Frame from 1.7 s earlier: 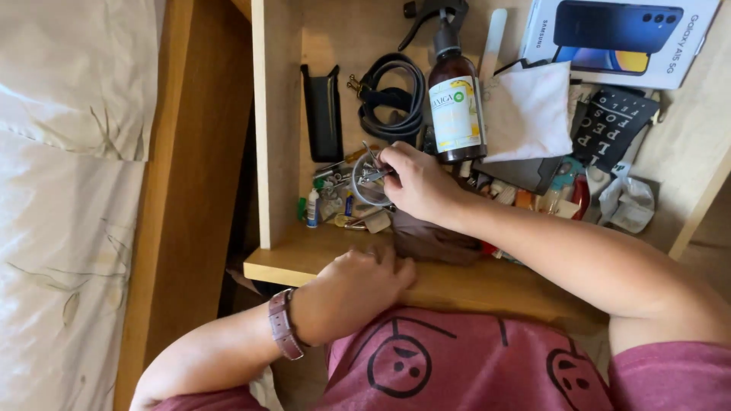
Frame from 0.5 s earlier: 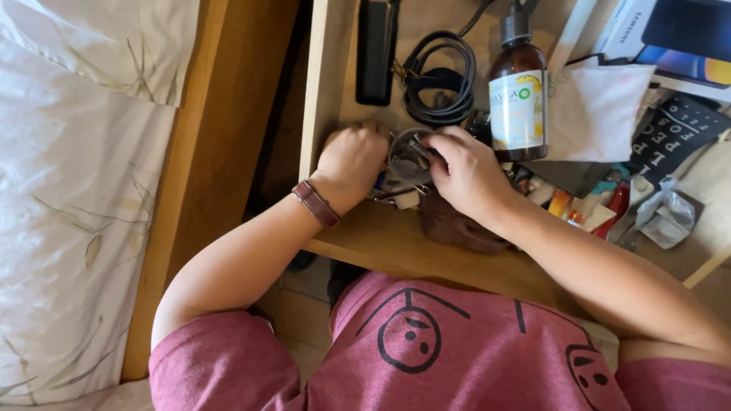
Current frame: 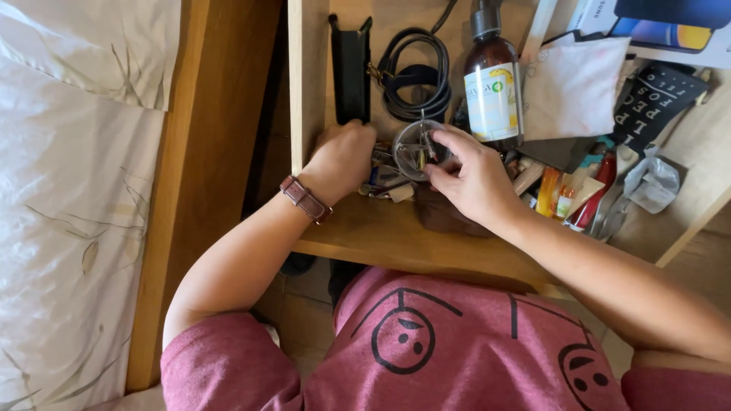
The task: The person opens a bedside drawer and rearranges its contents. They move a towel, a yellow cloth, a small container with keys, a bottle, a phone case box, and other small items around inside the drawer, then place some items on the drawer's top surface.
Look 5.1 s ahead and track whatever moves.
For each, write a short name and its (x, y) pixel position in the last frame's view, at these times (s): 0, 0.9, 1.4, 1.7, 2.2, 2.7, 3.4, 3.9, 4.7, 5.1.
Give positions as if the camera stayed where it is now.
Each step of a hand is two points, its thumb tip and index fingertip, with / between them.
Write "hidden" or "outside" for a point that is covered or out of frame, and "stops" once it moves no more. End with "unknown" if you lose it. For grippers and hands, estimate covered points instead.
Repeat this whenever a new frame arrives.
small clear plastic container: (419, 150) (424, 139) (437, 143) (430, 140) (432, 140) (434, 139) (439, 144) (431, 147) (427, 147) (428, 137)
small blue and white tube: hidden hidden hidden hidden hidden (401, 173) (450, 140) (448, 135) (452, 129) (440, 139)
bunch of keys with green tag: hidden hidden hidden hidden hidden (408, 163) (432, 146) (422, 124) (423, 133) (418, 124)
left hand: (358, 150)/(364, 149) (367, 135)/(377, 122) (431, 137)/(438, 121) (411, 121)/(409, 120) (368, 154)/(371, 148) (415, 138)/(409, 133) (453, 123)/(434, 108) (404, 117)/(418, 105) (408, 128)/(410, 110) (417, 148)/(412, 115)
right hand: (430, 168)/(431, 135) (414, 176)/(434, 126) (414, 174)/(440, 141) (418, 171)/(445, 142) (424, 171)/(446, 138) (426, 169)/(444, 136) (425, 155)/(444, 136) (440, 146)/(452, 141) (449, 142)/(453, 145) (434, 156)/(452, 140)

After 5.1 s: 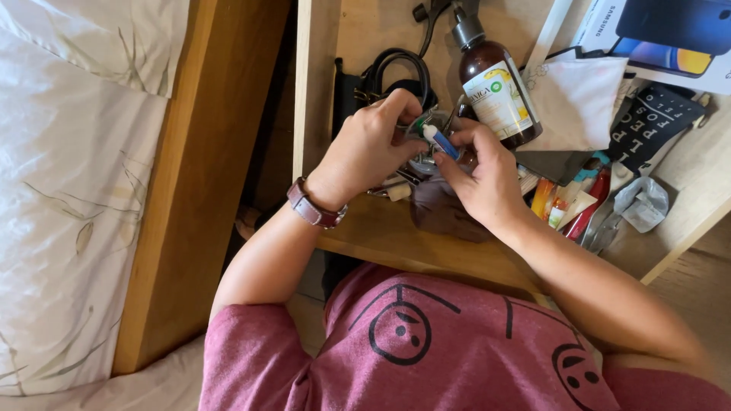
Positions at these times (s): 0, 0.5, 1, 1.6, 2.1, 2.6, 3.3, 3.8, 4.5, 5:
small clear plastic container: (429, 139) (429, 147) (428, 148) (425, 167) (436, 167) stops
small blue and white tube: (441, 142) (448, 133) (447, 135) (440, 150) (455, 155) (456, 156) (454, 157) (457, 153) stops
bunch of keys with green tag: (420, 126) (424, 133) (424, 135) (419, 157) (431, 155) (432, 159) (430, 160) (430, 156) (425, 152) (426, 152)
left hand: (418, 149)/(415, 116) (366, 167)/(370, 175) (381, 187)/(393, 181) (391, 196)/(388, 203) (381, 182)/(378, 191) (386, 195)/(381, 191) (379, 202)/(372, 199) (408, 169)/(402, 171) (405, 151)/(411, 146) (370, 183)/(372, 194)
right hand: (434, 158)/(453, 144) (443, 149)/(458, 143) (443, 148)/(459, 140) (438, 165)/(453, 160) (450, 170)/(462, 167) stops

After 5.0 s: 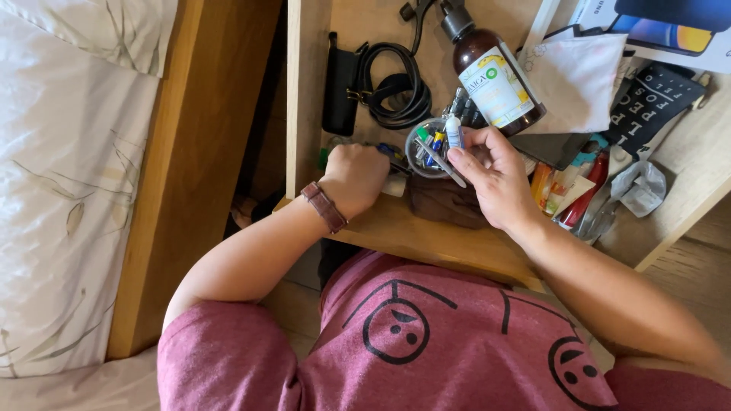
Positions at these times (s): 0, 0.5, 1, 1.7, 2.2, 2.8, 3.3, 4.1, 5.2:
small clear plastic container: (431, 148) (431, 148) (444, 152) (431, 148) (442, 154) (425, 143) (414, 133) (395, 90) (385, 70)
small blue and white tube: (455, 134) (453, 132) (459, 129) (449, 141) (467, 143) (447, 132) (435, 121) (414, 70) (417, 49)
large silver nail clipper: hidden hidden hidden hidden hidden hidden (356, 176) (369, 69) (362, 62)
bunch of keys with green tag: (423, 135) (421, 134) (420, 135) (419, 137) (431, 140) (412, 132) (403, 120) hidden hidden
bunch of batteries and small metal tools: (435, 151) (433, 149) (432, 149) (430, 149) (446, 151) (428, 140) (418, 128) hidden (397, 63)
left hand: (367, 169)/(369, 180) (369, 147)/(373, 149) (426, 131)/(439, 138) (395, 131)/(400, 131) (401, 170)/(406, 179) (374, 166)/(380, 178) (334, 193)/(330, 190) (372, 96)/(352, 81) (374, 91)/(346, 43)
right hand: (450, 152)/(459, 146) (454, 152)/(460, 149) (458, 148)/(458, 147) (442, 155)/(462, 141) (463, 163)/(477, 144) (445, 153)/(457, 135) (414, 143)/(436, 126) (399, 97)/(420, 88) (401, 75)/(423, 63)

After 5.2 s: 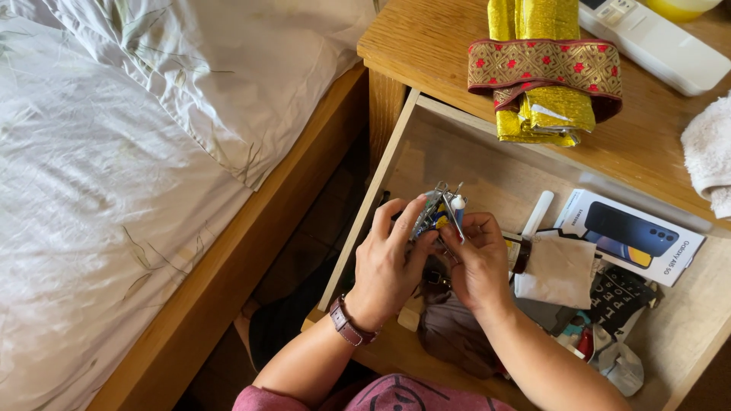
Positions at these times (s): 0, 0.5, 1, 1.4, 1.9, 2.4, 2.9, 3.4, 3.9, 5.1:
small clear plastic container: (439, 220) (430, 222) (438, 221) (439, 225) (447, 227) (468, 257) (460, 257) (460, 258) (458, 258) (438, 280)
small blue and white tube: (458, 211) (450, 218) (459, 216) (459, 216) (464, 217) (493, 249) (475, 244) (483, 239) (480, 241) (464, 250)
large silver nail clipper: (427, 212) (419, 213) (403, 195) (406, 198) (425, 204) (437, 223) (425, 235) (417, 230) (427, 228) (434, 248)
bunch of keys with green tag: hidden (418, 206) (428, 206) (430, 210) (445, 225) (461, 242) (456, 241) (451, 241) hidden hidden
bunch of batteries and small metal tools: (442, 217) (433, 218) (439, 220) (443, 224) (450, 226) (470, 262) (467, 261) (464, 260) (461, 264) (436, 283)
left hand: (433, 233)/(423, 200) (425, 225)/(406, 232) (394, 211)/(398, 211) (398, 208)/(398, 187) (416, 220)/(425, 193) (434, 225)/(447, 219) (447, 240)/(447, 237) (441, 232)/(442, 230) (454, 231)/(452, 229) (454, 260)/(445, 255)
right hand: (445, 225)/(460, 221) (434, 230)/(450, 226) (450, 228)/(464, 224) (453, 228)/(466, 223) (457, 232)/(468, 227) (481, 262)/(497, 255) (470, 252)/(475, 246) (479, 251)/(485, 244) (478, 250)/(484, 245) (453, 263)/(462, 269)

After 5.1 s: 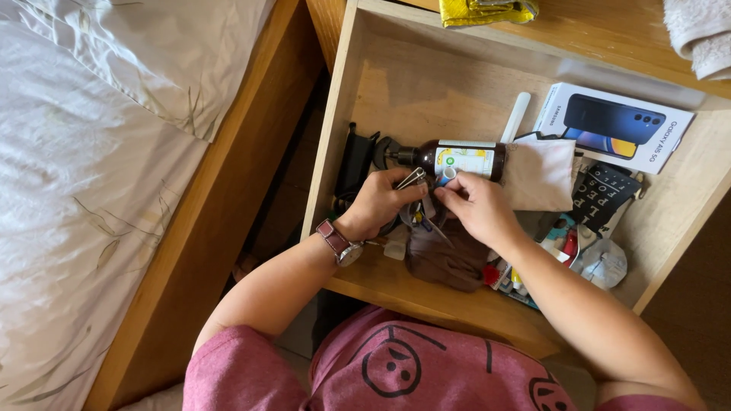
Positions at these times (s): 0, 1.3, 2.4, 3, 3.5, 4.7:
small clear plastic container: (419, 211) (422, 222) (430, 227) (425, 224) (430, 222) (439, 225)
small blue and white tube: (447, 177) (434, 185) (437, 183) (437, 183) (437, 183) (460, 224)
large silver nail clipper: (411, 179) (420, 170) (429, 217) (422, 209) hidden hidden
left hand: (432, 188)/(424, 185) (421, 174)/(424, 173) (408, 240)/(420, 211) (406, 222)/(410, 205) (421, 226)/(424, 224) (410, 230)/(423, 221)
right hand: (432, 192)/(443, 196) (446, 188)/(452, 189) (447, 239)/(472, 228) (440, 221)/(452, 216) (447, 217)/(450, 215) (466, 232)/(476, 235)

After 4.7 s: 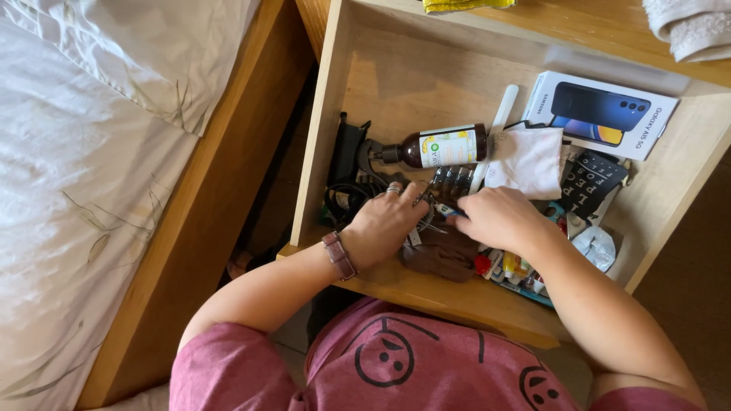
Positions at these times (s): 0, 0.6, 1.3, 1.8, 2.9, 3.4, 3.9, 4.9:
small clear plastic container: (429, 213) (430, 185) (437, 171) (438, 150) (476, 155) (477, 167) (572, 105) (652, 20)
brown spray bottle: (445, 147) (445, 147) (445, 147) hidden (463, 88) (457, 99) outside outside
small blue and white tube: (450, 212) (434, 212) stops
large silver nail clipper: hidden (425, 196) hidden hidden (478, 148) (482, 162) (578, 95) (645, 11)
bunch of batteries and small metal tools: hidden hidden hidden hidden (471, 171) (480, 182) (565, 123) (620, 45)
left hand: (402, 221)/(414, 211) (422, 208)/(421, 175) (444, 158)/(435, 145) (441, 141)/(448, 91) (394, 140)/(391, 102) (449, 99)/(451, 59) outside outside
right hand: (456, 220)/(467, 223) (440, 161)/(423, 148) (494, 133)/(421, 135) (458, 117)/(431, 113) (510, 118)/(487, 115) (483, 153)/(486, 107) (641, 47)/(570, 55) outside

